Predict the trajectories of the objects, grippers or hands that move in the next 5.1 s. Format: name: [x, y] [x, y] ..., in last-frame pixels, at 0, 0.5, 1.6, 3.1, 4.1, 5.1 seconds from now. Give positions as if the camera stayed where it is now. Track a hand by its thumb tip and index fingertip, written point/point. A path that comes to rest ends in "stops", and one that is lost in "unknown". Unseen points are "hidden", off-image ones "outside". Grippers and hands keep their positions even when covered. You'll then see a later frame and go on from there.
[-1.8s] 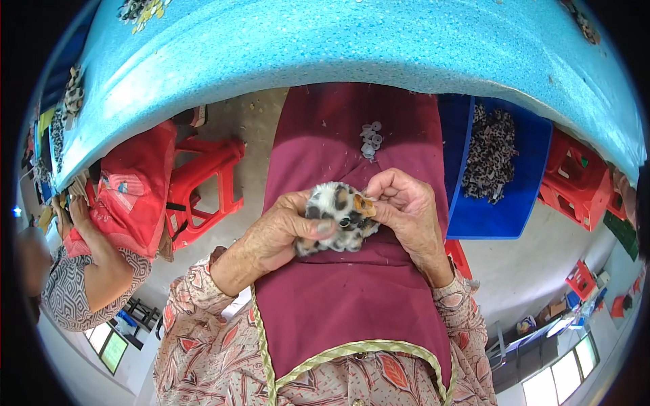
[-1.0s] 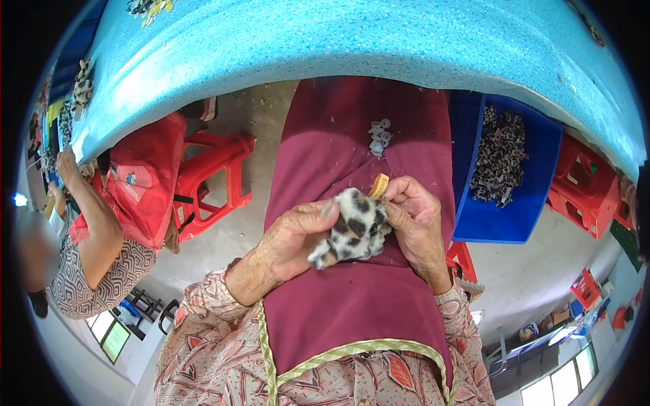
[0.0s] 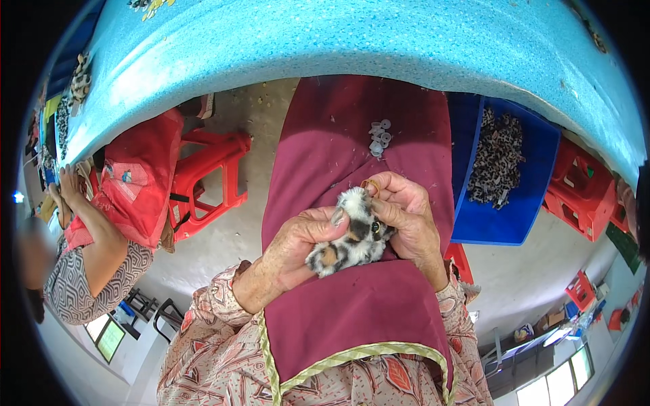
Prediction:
leopard-print plush toy: [351, 233] [350, 240] [325, 205] [328, 194] [345, 191] [311, 269]
small black toy eye: hidden hidden outside [383, 184] hidden hidden
left hand: [343, 211]/[367, 220] [340, 207]/[365, 218] [313, 182]/[342, 181] [310, 172]/[343, 167] [342, 223]/[342, 189] [298, 258]/[306, 251]
right hand: [372, 201]/[367, 189] [371, 206]/[366, 191] outside [385, 189]/[383, 170] [358, 207]/[361, 207] [334, 295]/[331, 284]

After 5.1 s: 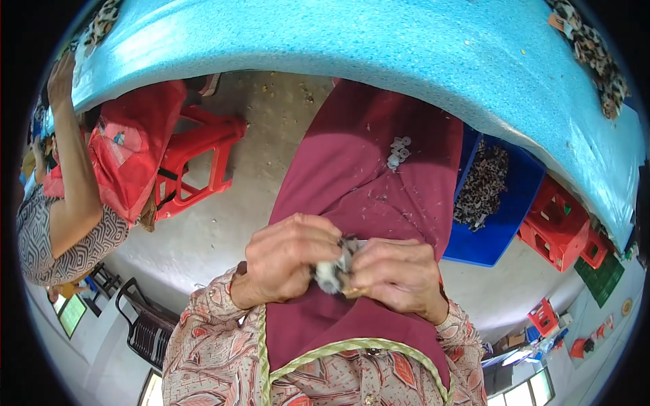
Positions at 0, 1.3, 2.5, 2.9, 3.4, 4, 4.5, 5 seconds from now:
leopard-print plush toy: [335, 268] [358, 278] [358, 271] [359, 269] [354, 256] [360, 255] [371, 247] [370, 267]
left hand: [322, 256]/[335, 250] [341, 268]/[349, 269] [334, 257]/[343, 257] [334, 254]/[347, 255] [331, 247]/[362, 228] [357, 255]/[357, 237] [355, 261]/[377, 235] [354, 251]/[373, 251]
right hand: [353, 294]/[355, 283] [406, 148]/[399, 134] [358, 245]/[348, 244] [359, 244]/[350, 240] [363, 240]/[363, 240] [349, 270]/[369, 250] [397, 236]/[399, 232] [399, 255]/[407, 259]

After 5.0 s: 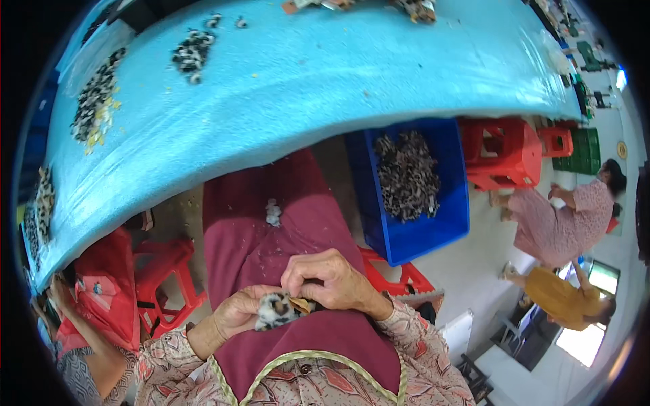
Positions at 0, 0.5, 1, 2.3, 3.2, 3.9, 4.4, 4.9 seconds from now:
leopard-print plush toy: hidden hidden hidden [286, 186] [294, 204] [266, 263] [261, 270] [260, 270]
left hand: [262, 303]/[292, 296] [289, 318]/[303, 310] [300, 261]/[297, 259] [287, 208]/[285, 185] [243, 226]/[234, 193] [272, 254]/[269, 249] [253, 284]/[262, 251] [275, 283]/[266, 257]
right hand: [297, 291]/[300, 291] [305, 297]/[304, 296] [427, 125]/[424, 114] [326, 180]/[308, 159] [325, 186]/[313, 174] [280, 262]/[274, 242] [278, 258]/[278, 248] [264, 250]/[263, 246]

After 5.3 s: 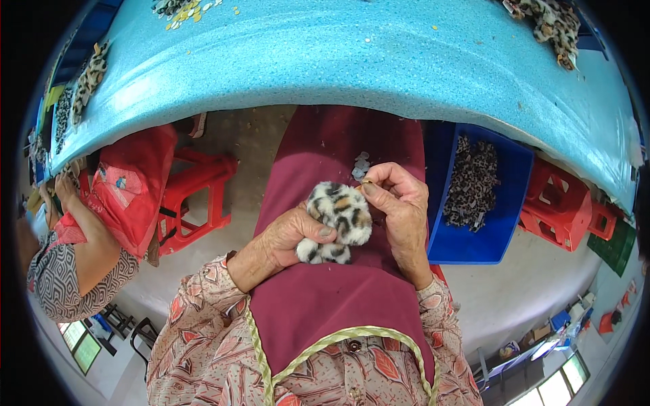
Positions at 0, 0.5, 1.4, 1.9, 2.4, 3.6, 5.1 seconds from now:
leopard-print plush toy: [337, 220] [343, 221] [338, 222] [338, 227] [339, 226] [325, 219] [308, 200]
left hand: [335, 232]/[354, 203] [343, 217]/[353, 208] [330, 239]/[335, 230] [315, 216]/[348, 212] [323, 205]/[347, 207] [316, 202]/[330, 197] [301, 185]/[317, 183]
right hand: [363, 184]/[366, 188] [373, 193]/[376, 197] [355, 237]/[358, 228] [360, 199]/[357, 196] [353, 207]/[360, 208] [369, 194]/[374, 184] [333, 215]/[333, 199]

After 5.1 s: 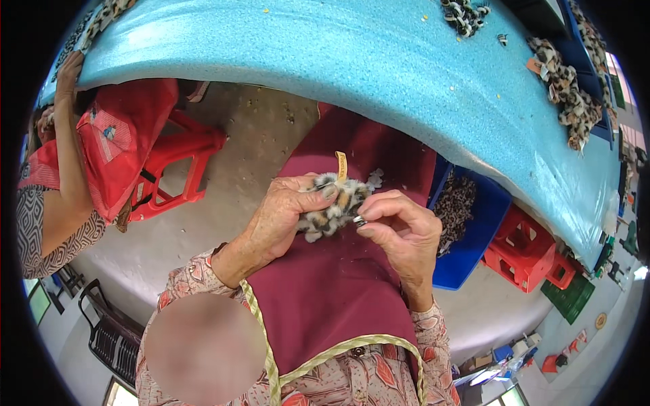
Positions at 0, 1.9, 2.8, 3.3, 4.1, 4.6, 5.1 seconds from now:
leopard-print plush toy: [331, 206] [333, 267] [334, 285] [326, 271] [326, 271] [329, 257] [333, 233]
small white plastic washer: hidden hidden hidden [337, 223] [325, 251] hidden hidden
left hand: [330, 191]/[342, 191] [318, 259]/[331, 255] [320, 277]/[334, 272] [312, 277]/[320, 278] [309, 264]/[321, 265] [313, 245]/[330, 231] [326, 223]/[338, 213]
right hand: [360, 228]/[367, 214] [340, 281]/[345, 267] [386, 172]/[380, 167] [343, 220]/[342, 210] [333, 255]/[324, 246] [341, 235]/[333, 231] [341, 235]/[340, 223]

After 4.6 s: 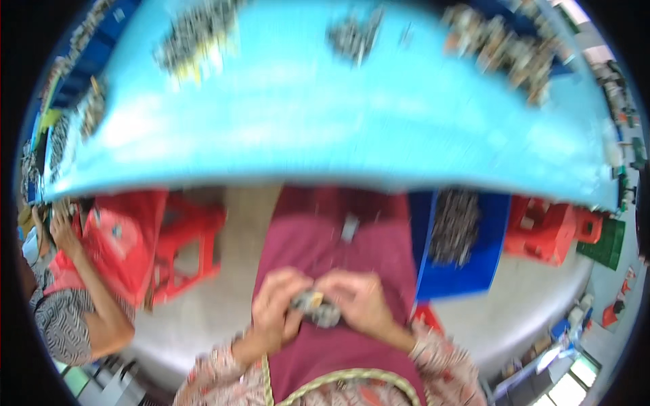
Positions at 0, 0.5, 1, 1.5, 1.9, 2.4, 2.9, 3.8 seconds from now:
leopard-print plush toy: [317, 307] [319, 284] [315, 278] [325, 272] [333, 284] [333, 282] [334, 288] [320, 264]
left hand: [301, 299]/[309, 284] [309, 277]/[316, 266] [316, 275]/[319, 267] [318, 280]/[328, 263] [338, 293]/[342, 268] [335, 284]/[342, 268] [341, 297]/[347, 274] [325, 270]/[329, 248]
right hand: [323, 285]/[317, 283] [326, 284]/[324, 273] [316, 276]/[324, 273] [345, 263]/[349, 260] [342, 256]/[350, 249] [360, 253]/[351, 260] [358, 255]/[352, 267] [436, 60]/[436, 49]

